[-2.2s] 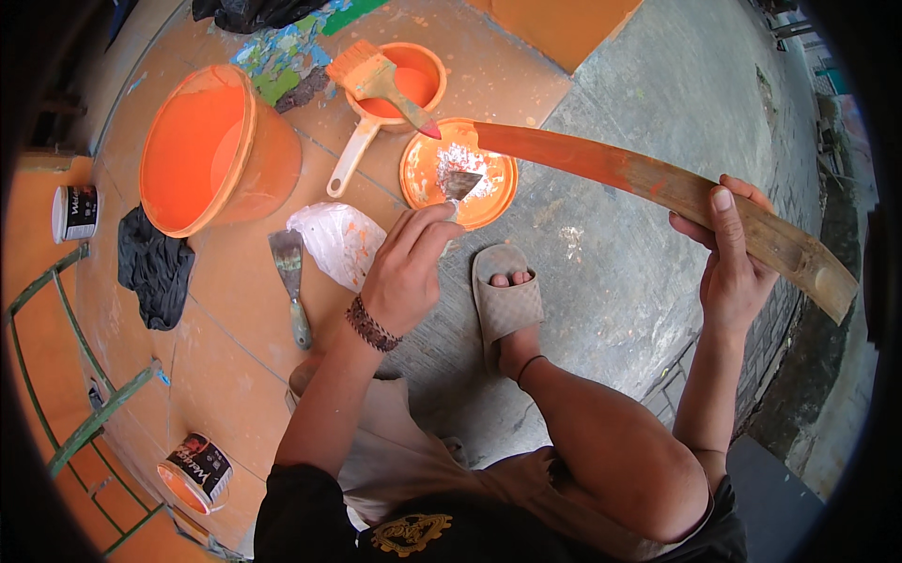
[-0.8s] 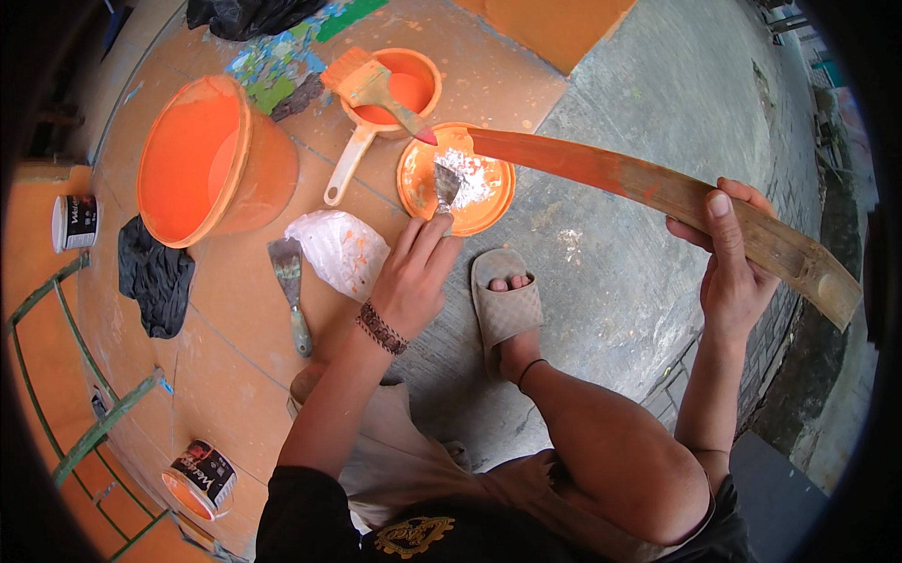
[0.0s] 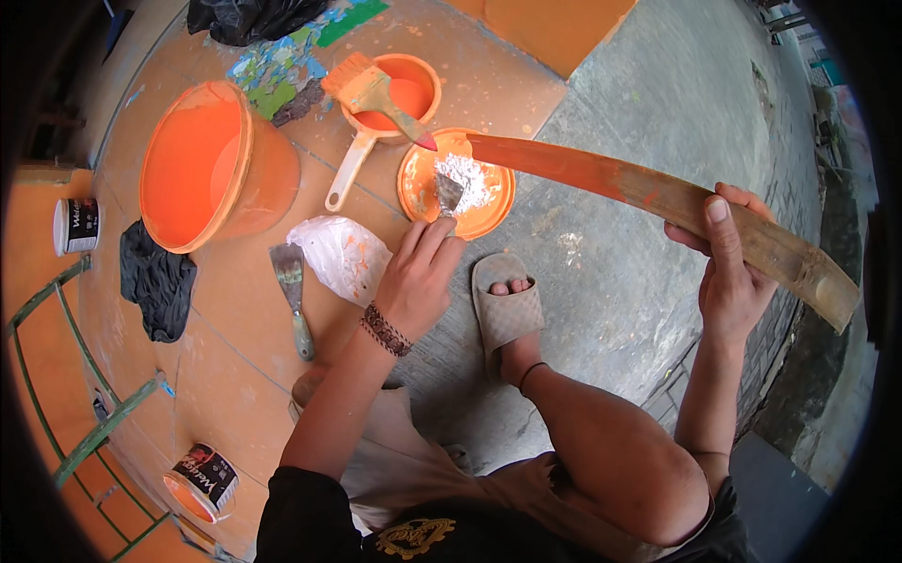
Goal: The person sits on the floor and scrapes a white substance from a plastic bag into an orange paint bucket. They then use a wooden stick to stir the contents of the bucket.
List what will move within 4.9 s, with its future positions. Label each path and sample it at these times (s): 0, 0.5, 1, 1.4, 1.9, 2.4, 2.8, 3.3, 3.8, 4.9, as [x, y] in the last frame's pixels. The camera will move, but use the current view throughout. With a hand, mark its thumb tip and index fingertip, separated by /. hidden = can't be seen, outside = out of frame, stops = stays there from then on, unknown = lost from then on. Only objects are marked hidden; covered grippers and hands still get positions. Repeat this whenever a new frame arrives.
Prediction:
paint-coated bamboo stick: [674, 197] [673, 197] [673, 201] [653, 228] [623, 241] [616, 211] [603, 233] [603, 205] [422, 106] [91, 182]
metal putty knife with pale handle: [447, 211] [444, 205] [441, 208] [416, 219] [426, 235] [421, 238] [427, 249] stops
left hand: [444, 261]/[456, 249] [441, 256]/[461, 240] [447, 256]/[455, 243] [405, 267]/[419, 249] [428, 288]/[428, 281] [412, 306]/[407, 293] [158, 277]/[165, 273] [152, 255]/[156, 235] [143, 290]/[132, 293] [117, 270]/[118, 280]
right hand: [723, 201]/[718, 182] [722, 201]/[718, 183] [722, 206]/[716, 187] [689, 230]/[687, 211] [651, 245]/[653, 223] [689, 215]/[684, 205] [677, 249]/[667, 246] [675, 232]/[666, 230] [630, 87]/[607, 83] [67, 168]/[97, 137]

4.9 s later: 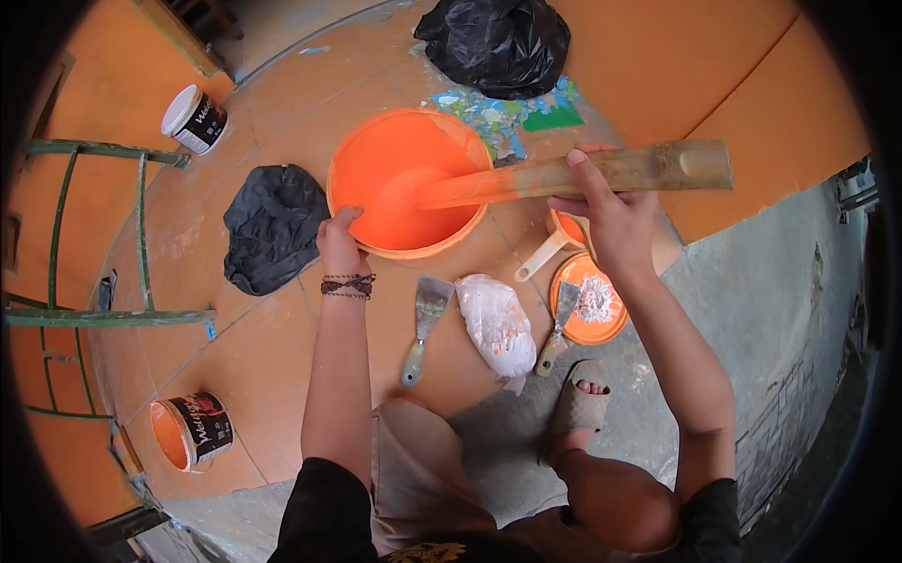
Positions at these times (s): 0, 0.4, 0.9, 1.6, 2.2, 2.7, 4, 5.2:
paint-coated bamboo stick: [564, 176] [564, 176] [664, 272] [685, 327] [685, 326] [677, 320] [704, 330] [717, 354]
large orange paint bucket: [410, 183] [422, 185] [476, 207] [515, 240] [529, 252] [515, 243] [519, 244] [503, 222]
left hand: [353, 209]/[342, 218] [361, 194]/[343, 198] [457, 233]/[429, 236] [562, 306]/[544, 313] [573, 317]/[553, 333] [550, 308]/[527, 319] [586, 313]/[569, 325] [571, 287]/[559, 292]
right hand: [578, 154]/[576, 151] [581, 156]/[580, 153] [700, 259]/[691, 252] [745, 336]/[734, 326] [717, 320]/[706, 309] [741, 336]/[730, 327] [758, 354]/[749, 347] [760, 378]/[752, 373]

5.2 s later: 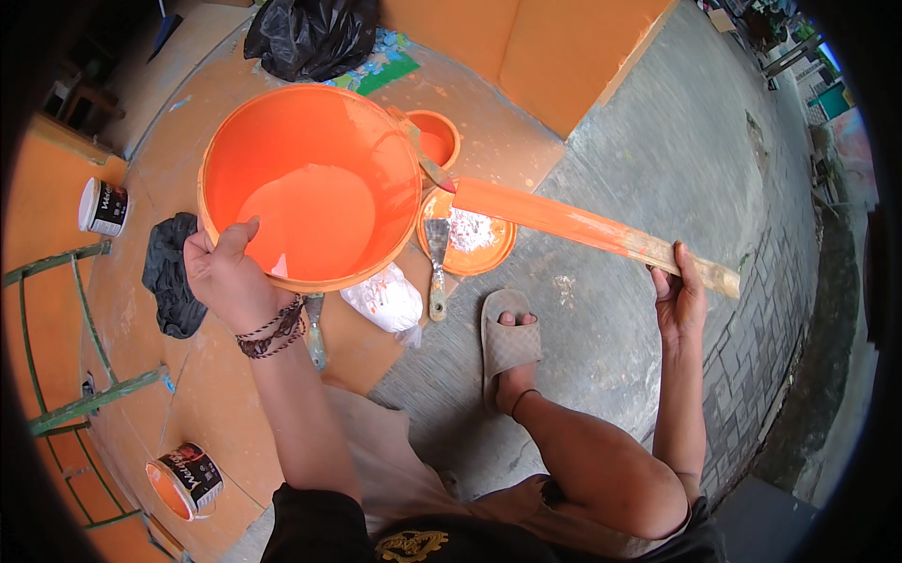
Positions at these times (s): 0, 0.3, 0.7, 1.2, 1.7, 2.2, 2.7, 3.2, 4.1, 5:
paint-coated bamboo stick: [600, 232] [616, 243] [618, 249] [625, 255] [627, 255] [629, 251] [587, 255] [577, 205] [456, 217] [604, 223]
large orange paint bucket: [310, 187] [299, 189] [283, 197] [284, 202] [286, 203] [289, 203] [298, 200] [289, 207] [270, 214] [297, 198]
left hand: [239, 224]/[222, 233] [228, 229]/[216, 232] [219, 237]/[202, 246] [219, 239]/[204, 245] [222, 241]/[206, 257] [223, 241]/[207, 257] [231, 237]/[213, 253] [236, 240]/[214, 260] [226, 252]/[202, 276] [241, 231]/[223, 240]
right hand: [684, 246]/[672, 242] [682, 253]/[675, 248] [676, 252]/[670, 244] [675, 262]/[672, 250] [676, 263]/[673, 250] [674, 255]/[672, 243] [643, 262]/[635, 262] [685, 206]/[669, 202] [559, 187]/[549, 186] [688, 229]/[678, 225]

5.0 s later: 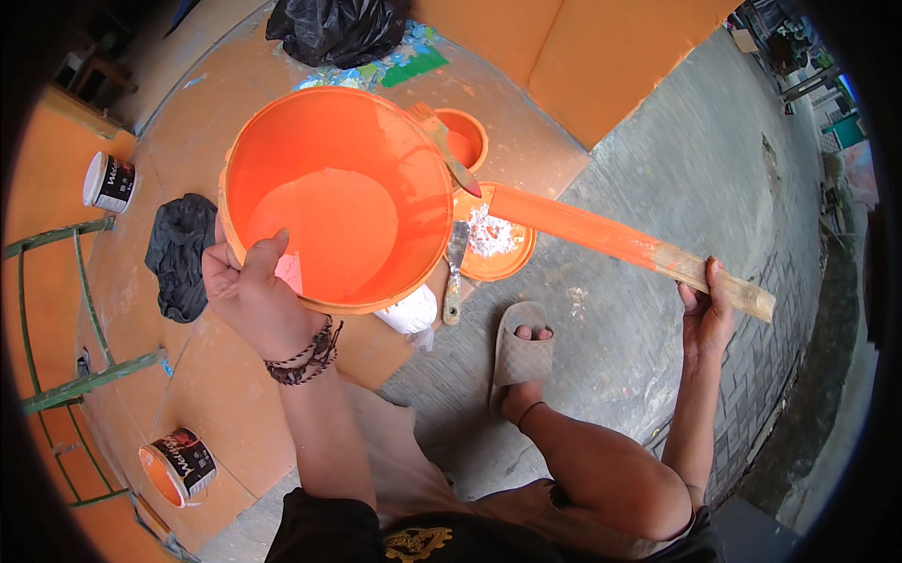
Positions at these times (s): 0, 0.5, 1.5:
paint-coated bamboo stick: [637, 248] [660, 257] [670, 261]
large orange paint bucket: [337, 200] [327, 201] [314, 212]
left hand: [269, 233]/[248, 242] [263, 234]/[240, 243] [251, 249]/[227, 258]
right hand: [717, 263]/[707, 257] [730, 277]/[723, 263] [741, 284]/[737, 267]

